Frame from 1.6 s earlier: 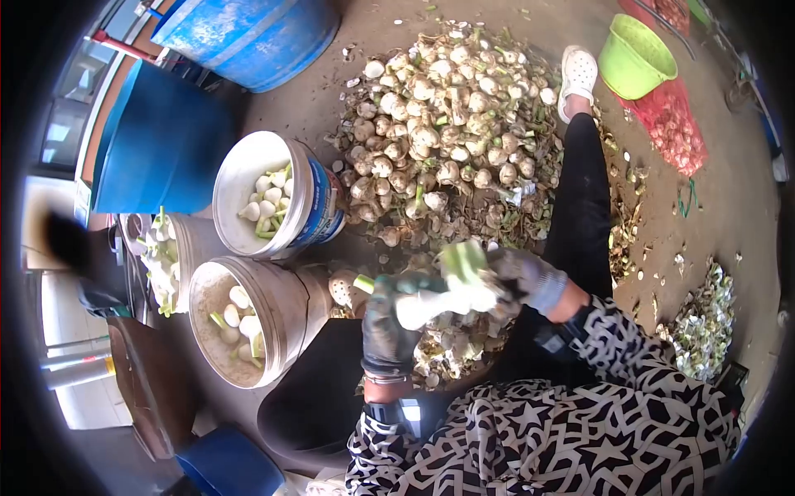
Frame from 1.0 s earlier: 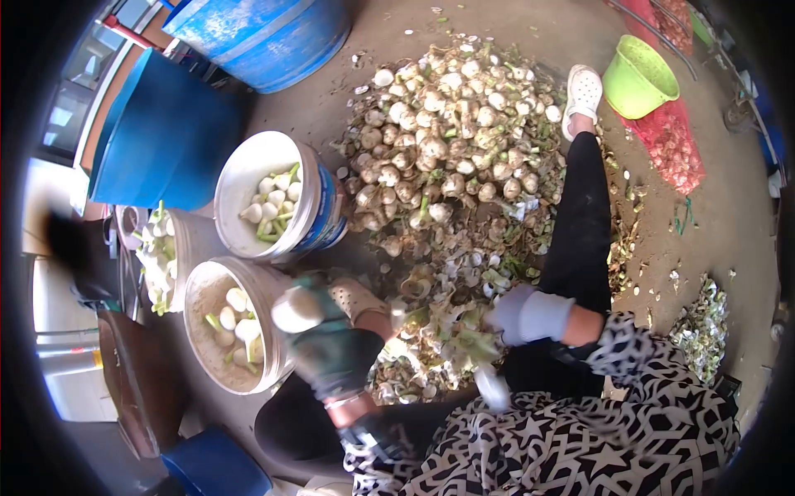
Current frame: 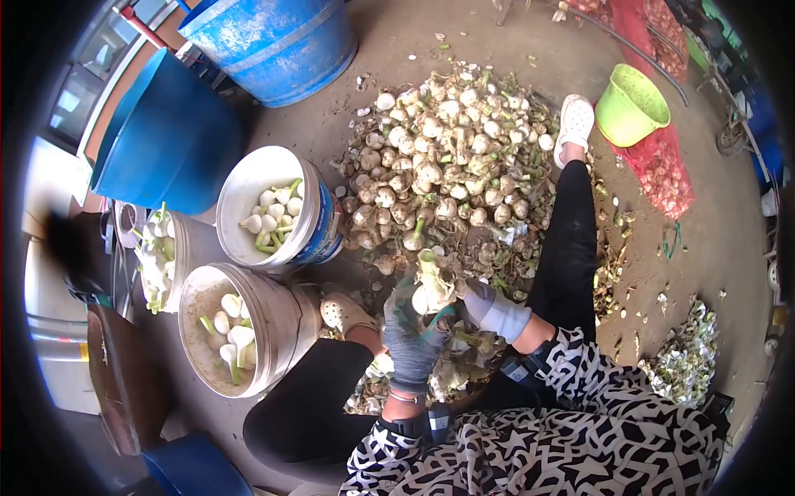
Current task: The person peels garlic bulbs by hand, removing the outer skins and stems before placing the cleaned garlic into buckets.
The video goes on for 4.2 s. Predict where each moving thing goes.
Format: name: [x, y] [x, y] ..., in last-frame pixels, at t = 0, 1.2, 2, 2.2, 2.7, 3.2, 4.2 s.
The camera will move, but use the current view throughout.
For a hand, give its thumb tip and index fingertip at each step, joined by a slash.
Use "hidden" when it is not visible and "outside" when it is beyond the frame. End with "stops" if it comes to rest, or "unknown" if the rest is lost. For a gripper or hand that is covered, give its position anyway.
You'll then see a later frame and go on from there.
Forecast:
garlic bulb: [431, 295] [443, 293] [452, 329] [470, 336] [496, 380] [446, 363] [384, 311]
left hand: [451, 314]/[415, 286] [434, 307]/[430, 294] [422, 309]/[418, 289] [447, 324]/[428, 301] [458, 348]/[435, 332] [382, 306]/[419, 301] [357, 302]/[371, 282]
right hand: [444, 290]/[437, 277] [467, 285]/[462, 289] [482, 311]/[455, 311] [480, 309]/[461, 313] [480, 366]/[479, 344] [467, 342]/[455, 352] [470, 367]/[469, 343]

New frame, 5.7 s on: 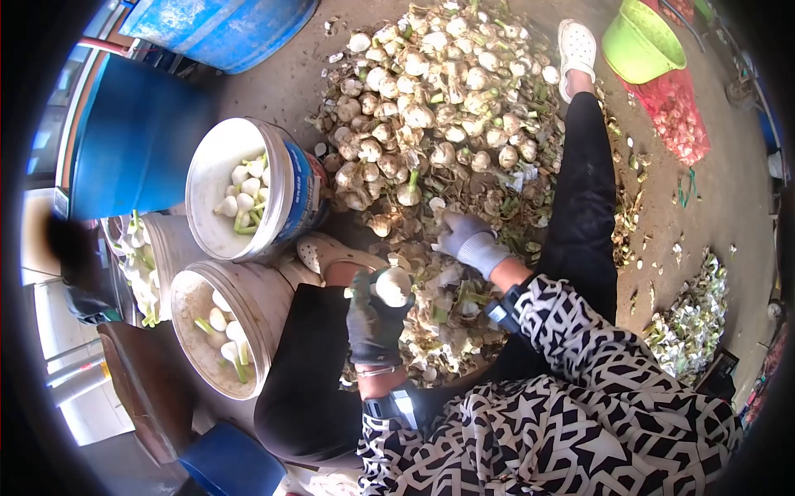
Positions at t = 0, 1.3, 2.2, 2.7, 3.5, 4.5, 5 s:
garlic bulb: [409, 193] [420, 289] [337, 304] [252, 330] hidden hidden hidden
garlic bulb: [380, 224] [380, 224] [380, 224] [380, 224] [399, 260] [413, 314] [322, 318]
left hand: [355, 278]/[373, 270] [387, 271]/[407, 268] [307, 299]/[318, 270] [238, 338]/[247, 294] [412, 280]/[369, 256] [396, 314]/[407, 298] [302, 322]/[310, 294]
right hand: [443, 240]/[439, 232] [454, 296]/[440, 299] [467, 337]/[458, 319] [410, 284]/[399, 275] [396, 256]/[390, 247] [488, 265]/[467, 274] [524, 328]/[518, 315]

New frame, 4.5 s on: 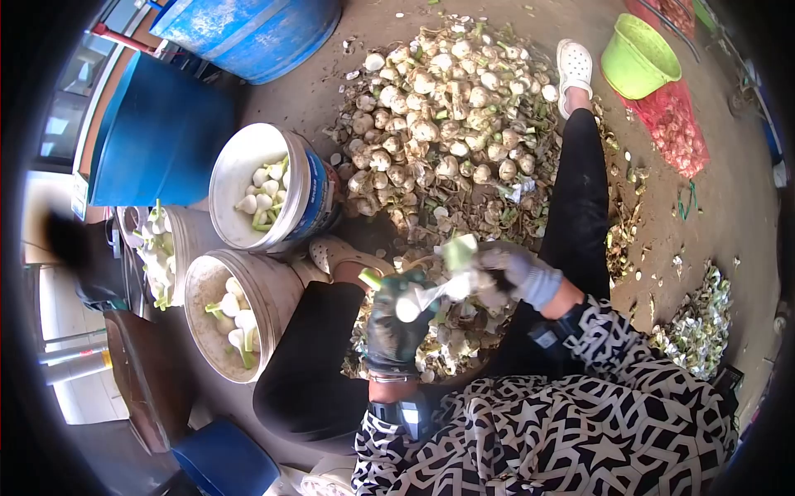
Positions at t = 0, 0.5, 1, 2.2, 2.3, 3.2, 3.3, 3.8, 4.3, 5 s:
garlic bulb: [411, 305] [327, 303] hidden hidden hidden hidden hidden hidden hidden hidden
garlic bulb: hidden hidden hidden [425, 284] [435, 301] [351, 312] [347, 316] [389, 358] [380, 353] [258, 356]
left hand: [392, 291]/[402, 280] [309, 297]/[319, 273] [353, 261]/[380, 245] [409, 289]/[429, 264] [436, 290]/[430, 273] [319, 296]/[323, 282] [317, 297]/[322, 282] [361, 349]/[401, 316] [339, 321]/[363, 310] [219, 366]/[232, 331]
right hand: [478, 259]/[460, 267] [512, 319]/[508, 308] [450, 177]/[445, 165] [465, 276]/[464, 276] [462, 298]/[459, 300] [573, 324]/[534, 320] [537, 382]/[506, 367] [412, 339]/[424, 346] [448, 359]/[448, 372] [475, 274]/[466, 263]

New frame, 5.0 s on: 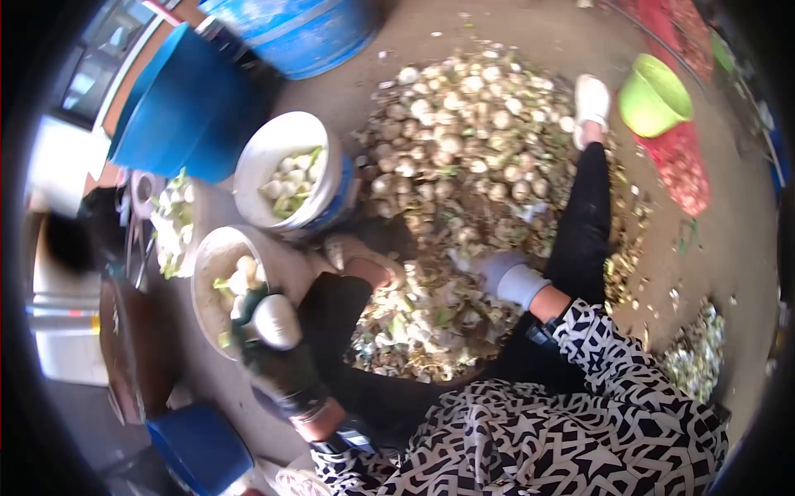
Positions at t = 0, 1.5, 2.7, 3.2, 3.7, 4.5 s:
garlic bulb: hidden hidden [444, 305] [441, 319] [438, 310] [400, 285]
left hand: [234, 325]/[254, 293] [187, 295]/[193, 292] [467, 321]/[423, 272] [441, 301]/[437, 281] [425, 297]/[435, 285] [372, 280]/[390, 254]
right hand: [484, 280]/[477, 269] [483, 257]/[475, 249] [450, 286]/[446, 285] [472, 327]/[463, 333] [527, 267]/[515, 292] [522, 363]/[502, 365]

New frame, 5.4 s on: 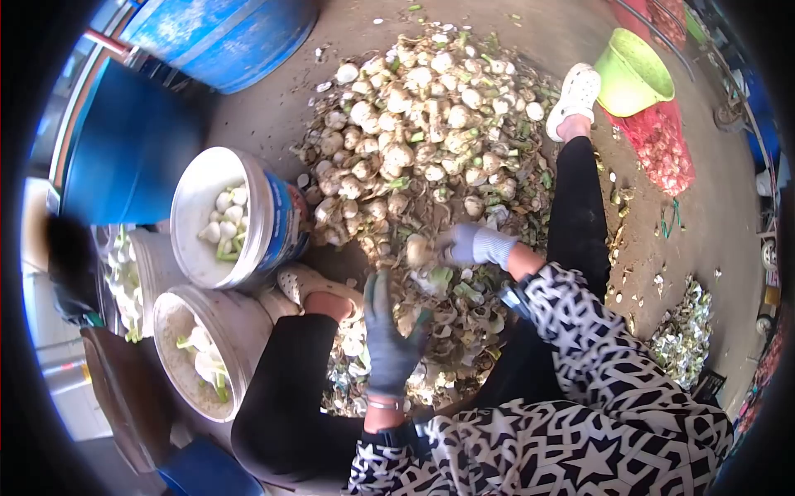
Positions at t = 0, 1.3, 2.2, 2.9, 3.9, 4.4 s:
garlic bulb: [419, 252] [412, 374] [363, 357] hidden hidden hidden
garlic bulb: [473, 205] [473, 205] [473, 205] [472, 205] [424, 376] [396, 395]
left hand: [420, 311]/[385, 272] [396, 325]/[417, 320] [335, 347]/[354, 322] [336, 323]/[344, 299] [406, 346]/[404, 324] [361, 356]/[382, 343]
right hand: [443, 259]/[438, 250] [442, 378]/[442, 386] [567, 418]/[530, 419] [462, 218]/[463, 203] [450, 357]/[444, 362] [481, 345]/[466, 358]

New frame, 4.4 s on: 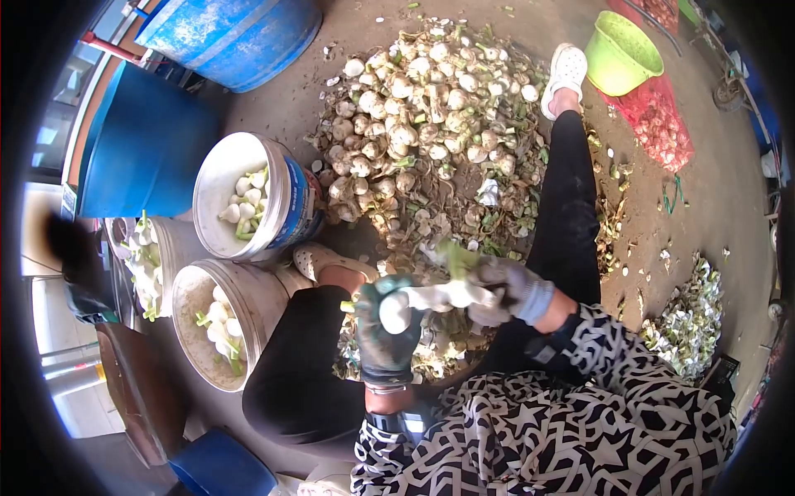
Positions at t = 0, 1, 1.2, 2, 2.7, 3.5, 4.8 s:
garlic bulb: hidden hidden [421, 237] [420, 295] [419, 298] [339, 291] [212, 328]
left hand: [368, 294]/[387, 281] [388, 231]/[394, 220] [442, 246]/[398, 218] [443, 290]/[424, 266] [391, 305]/[401, 275] [316, 284]/[329, 258] [180, 361]/[174, 339]
right hand: [478, 280]/[465, 293] [490, 182]/[496, 171] [437, 232]/[423, 220] [449, 291]/[433, 295] [509, 232]/[508, 265] [486, 300]/[481, 272] [473, 228]/[473, 222]

